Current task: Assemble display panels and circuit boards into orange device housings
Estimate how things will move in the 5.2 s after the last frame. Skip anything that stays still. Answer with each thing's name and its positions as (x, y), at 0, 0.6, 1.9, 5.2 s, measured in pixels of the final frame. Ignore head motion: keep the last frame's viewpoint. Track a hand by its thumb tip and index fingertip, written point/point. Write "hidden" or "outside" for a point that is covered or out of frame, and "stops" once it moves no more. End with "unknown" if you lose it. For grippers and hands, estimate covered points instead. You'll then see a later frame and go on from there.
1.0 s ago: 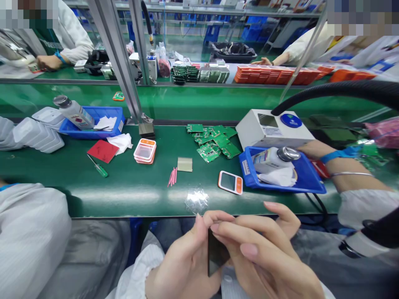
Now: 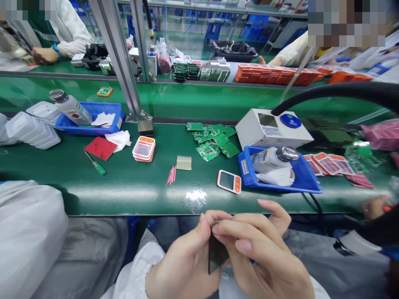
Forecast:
LCD display panel: (217, 252) (211, 237) (154, 199) hidden
orange device housing: (143, 147) (143, 147) (143, 147) (137, 163)
clear protective film: hidden (212, 227) (199, 192) hidden
left hand: (210, 213)/(230, 220) (208, 207)/(224, 224) (143, 189)/(154, 185) (165, 146)/(147, 140)
right hand: (237, 229)/(235, 258) (231, 222)/(231, 240) (205, 189)/(203, 188) unknown

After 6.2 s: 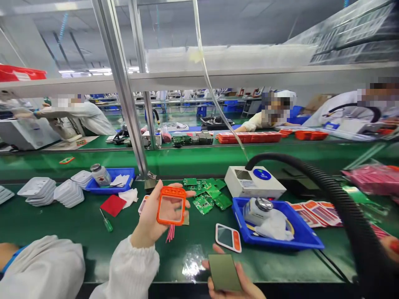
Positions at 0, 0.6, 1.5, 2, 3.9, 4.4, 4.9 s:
LCD display panel: hidden (231, 277) outside outside outside outside outside
orange device housing: (171, 206) (175, 255) outside outside hidden outside outside
left hand: (164, 181)/(180, 187) (167, 227)/(180, 229) outside outside outside outside outside

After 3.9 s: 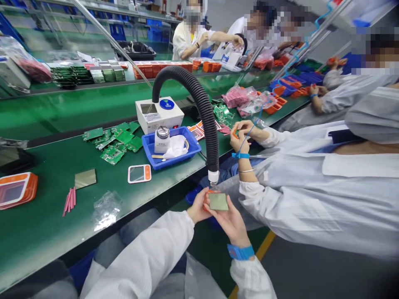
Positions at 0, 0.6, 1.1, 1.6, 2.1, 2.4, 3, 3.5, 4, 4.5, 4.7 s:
LCD display panel: (218, 201) (242, 217) (212, 220) (155, 226) (43, 238) (55, 226) (60, 226) (68, 232) (40, 255) (57, 259) (59, 259)
orange device housing: hidden (216, 207) (216, 204) (173, 214) (67, 240) (73, 236) (71, 229) (72, 227) (42, 249) (60, 252) (62, 251)
left hand: (210, 186)/(217, 188) (217, 193)/(224, 197) (216, 190)/(221, 194) (158, 220)/(162, 215) (45, 225)/(61, 211) (54, 223)/(69, 206) (50, 218)/(71, 203) (50, 217)/(69, 201) (43, 220)/(59, 210) (51, 223)/(64, 217) (53, 224)/(69, 218)
right hand: (223, 196)/(215, 192) (247, 209)/(237, 206) unknown

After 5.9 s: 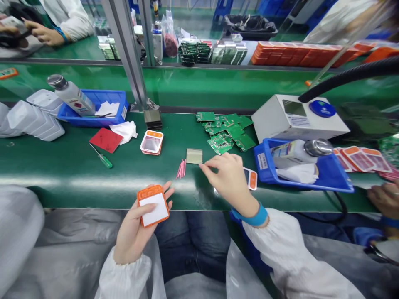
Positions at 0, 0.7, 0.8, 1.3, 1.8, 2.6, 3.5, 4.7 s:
LCD display panel: (153, 208) (166, 210) (164, 211) (169, 216) (168, 216) (225, 266) (225, 266) (223, 262)
orange device housing: (153, 205) (165, 207) (164, 208) (168, 213) (167, 213) (224, 258) (225, 257) (223, 254)
pink connector strip: hidden hidden hidden (184, 167) (184, 163) (222, 240) (222, 242) (220, 238)
left hand: (159, 202)/(157, 186) (170, 205)/(170, 187) (170, 205)/(171, 188) (173, 210)/(174, 191) (174, 211)/(165, 189) (241, 281)/(227, 227) (239, 281)/(228, 227) (228, 243)/(224, 226)
right hand: (200, 164)/(201, 172) (185, 170)/(184, 175) (186, 170)/(184, 175) (188, 169)/(184, 173) (193, 168)/(185, 165) (265, 253)/(238, 252) (260, 255)/(236, 255) (270, 267)/(242, 257)

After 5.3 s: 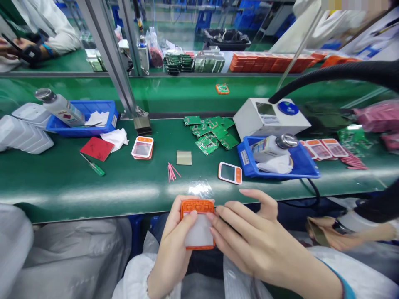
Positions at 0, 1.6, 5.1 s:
LCD display panel: (199, 230) (160, 203) hidden
orange device housing: (198, 224) (160, 200) hidden
green circuit board: (192, 120) (187, 119) (264, 218)
left hand: (199, 208)/(198, 206) (154, 186)/(157, 182) unknown
right hand: (218, 226)/(215, 228) (185, 117)/(185, 112) (260, 258)/(268, 199)

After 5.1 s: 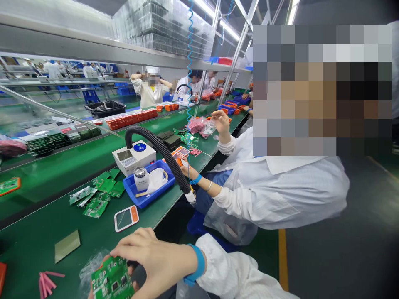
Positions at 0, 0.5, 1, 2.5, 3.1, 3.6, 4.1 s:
orange device housing: hidden hidden (101, 298) outside outside outside outside
green circuit board: (112, 280) (113, 283) (98, 270) outside outside hidden hidden
right hand: outside/(108, 259) outside/(97, 265) outside/(91, 246) outside outside outside outside

